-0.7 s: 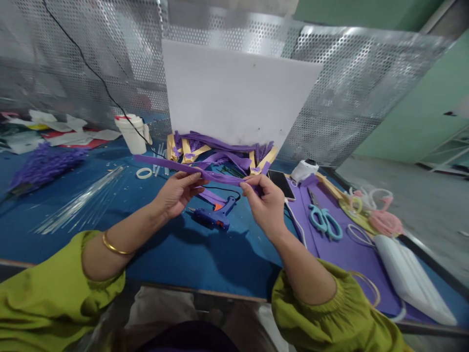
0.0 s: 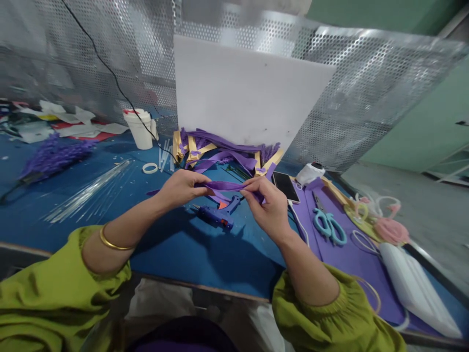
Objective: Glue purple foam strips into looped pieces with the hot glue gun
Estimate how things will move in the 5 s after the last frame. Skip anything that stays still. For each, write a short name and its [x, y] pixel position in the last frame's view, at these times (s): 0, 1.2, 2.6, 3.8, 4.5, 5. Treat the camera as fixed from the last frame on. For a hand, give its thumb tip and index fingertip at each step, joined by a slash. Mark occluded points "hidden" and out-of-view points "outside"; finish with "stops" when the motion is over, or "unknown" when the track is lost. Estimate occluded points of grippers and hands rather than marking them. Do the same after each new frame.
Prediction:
purple foam strip: [215, 185] [223, 189] [224, 197] [223, 192] [223, 187] [224, 187]
left hand: [215, 191]/[214, 189] [222, 193]/[221, 193] [225, 200]/[227, 197] [221, 195]/[218, 199] [219, 194]/[210, 201] [216, 195]/[209, 200]
right hand: [243, 190]/[245, 195] [244, 188]/[247, 196] [230, 199]/[232, 207] [241, 191]/[241, 197] [256, 183]/[257, 186] [268, 179]/[268, 182]

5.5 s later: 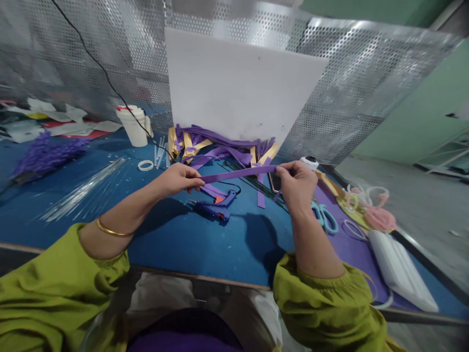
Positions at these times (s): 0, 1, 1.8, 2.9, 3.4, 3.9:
purple foam strip: [224, 176] [224, 161] [212, 182] [191, 176] [194, 174] [199, 181]
blue hot glue gun: [213, 210] [213, 210] [213, 210] [217, 210] [237, 174] [230, 184]
left hand: [208, 185]/[202, 190] [191, 158]/[186, 162] [215, 175]/[215, 181] [193, 153]/[192, 153] [192, 153]/[194, 153] [203, 162]/[203, 161]
right hand: [278, 169]/[277, 172] [284, 166]/[284, 169] [221, 196]/[218, 186] [229, 207]/[214, 202] [230, 187]/[229, 185] [223, 194]/[229, 197]

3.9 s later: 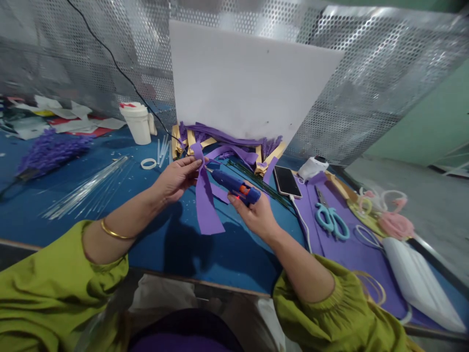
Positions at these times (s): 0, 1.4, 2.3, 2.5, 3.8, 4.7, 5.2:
purple foam strip: [202, 181] [200, 179] [196, 175] [194, 172] [183, 163] [196, 153] [201, 161]
blue hot glue gun: [234, 185] [234, 187] [232, 190] [232, 190] [226, 195] [216, 215] [216, 215]
left hand: [207, 161]/[206, 160] [203, 159]/[204, 157] [197, 154]/[200, 151] [195, 152]/[197, 150] [186, 144]/[187, 141] [197, 155]/[193, 153] [205, 162]/[200, 160]
right hand: [227, 196]/[233, 199] [225, 198]/[233, 202] [224, 200]/[223, 194] [223, 201]/[224, 193] [221, 206]/[235, 210] [224, 197]/[241, 164] [239, 189]/[242, 172]

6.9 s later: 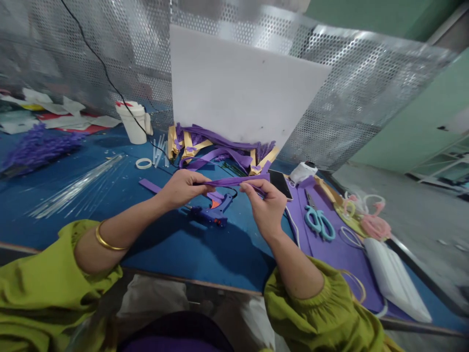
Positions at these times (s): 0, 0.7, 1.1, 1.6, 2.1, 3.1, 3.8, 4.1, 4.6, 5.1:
purple foam strip: [214, 183] [222, 187] [222, 189] [221, 190] [223, 191] [224, 191] [223, 188] [223, 187] [226, 180] [230, 171]
left hand: [215, 190]/[215, 193] [222, 194]/[219, 195] [222, 195]/[218, 198] [221, 196]/[223, 198] [224, 196]/[223, 198] [222, 194]/[220, 199] [218, 192]/[212, 199] [216, 192]/[209, 198] [209, 188]/[201, 193] [199, 176]/[191, 180]
right hand: [243, 183]/[242, 186] [240, 182]/[244, 188] [234, 187]/[237, 193] [231, 188]/[234, 194] [228, 191]/[230, 197] [235, 188]/[235, 194] [248, 180]/[248, 186] [256, 177]/[256, 182] [280, 171]/[282, 175] [303, 170]/[305, 174]

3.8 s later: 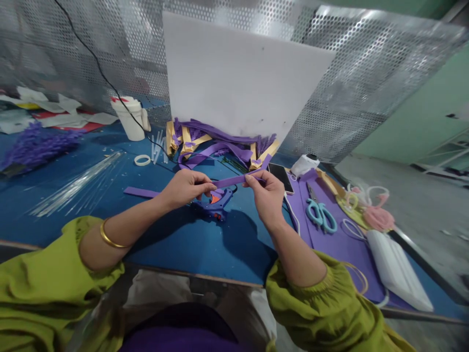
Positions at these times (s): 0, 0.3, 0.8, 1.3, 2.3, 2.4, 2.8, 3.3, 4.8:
purple foam strip: [222, 183] [222, 181] [225, 174] [229, 165] [190, 152] [195, 175] [216, 179] [218, 182] [215, 177]
left hand: [217, 187]/[211, 194] [215, 187]/[208, 193] [207, 183]/[200, 189] [197, 171]/[190, 175] [165, 120]/[168, 139] unknown
right hand: [247, 174]/[247, 180] [255, 171]/[255, 176] [281, 164]/[282, 168] [304, 162]/[306, 166] [248, 173]/[245, 170] [237, 179]/[232, 176] [228, 185]/[221, 181] [224, 189]/[219, 185] [245, 176]/[242, 176]

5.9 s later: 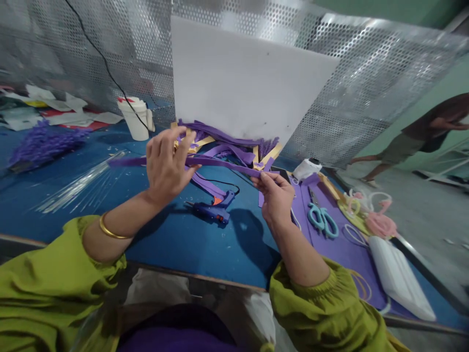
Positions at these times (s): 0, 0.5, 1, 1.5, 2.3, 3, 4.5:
purple foam strip: [202, 161] [184, 152] [188, 169] [187, 172] [191, 181] stops
blue hot glue gun: [211, 212] [211, 212] [216, 210] [238, 179] [232, 185] [232, 185] [240, 182]
left hand: [202, 165]/[200, 148] [203, 155]/[204, 161] [189, 149]/[191, 154] [198, 150]/[199, 161] [208, 158]/[207, 170] [208, 159]/[207, 171] [206, 155]/[205, 167]
right hand: [260, 172]/[263, 176] [236, 184]/[236, 184] [230, 208]/[212, 201] [230, 191]/[229, 188] [224, 195]/[227, 196] [224, 196]/[231, 199] [230, 193]/[235, 195]

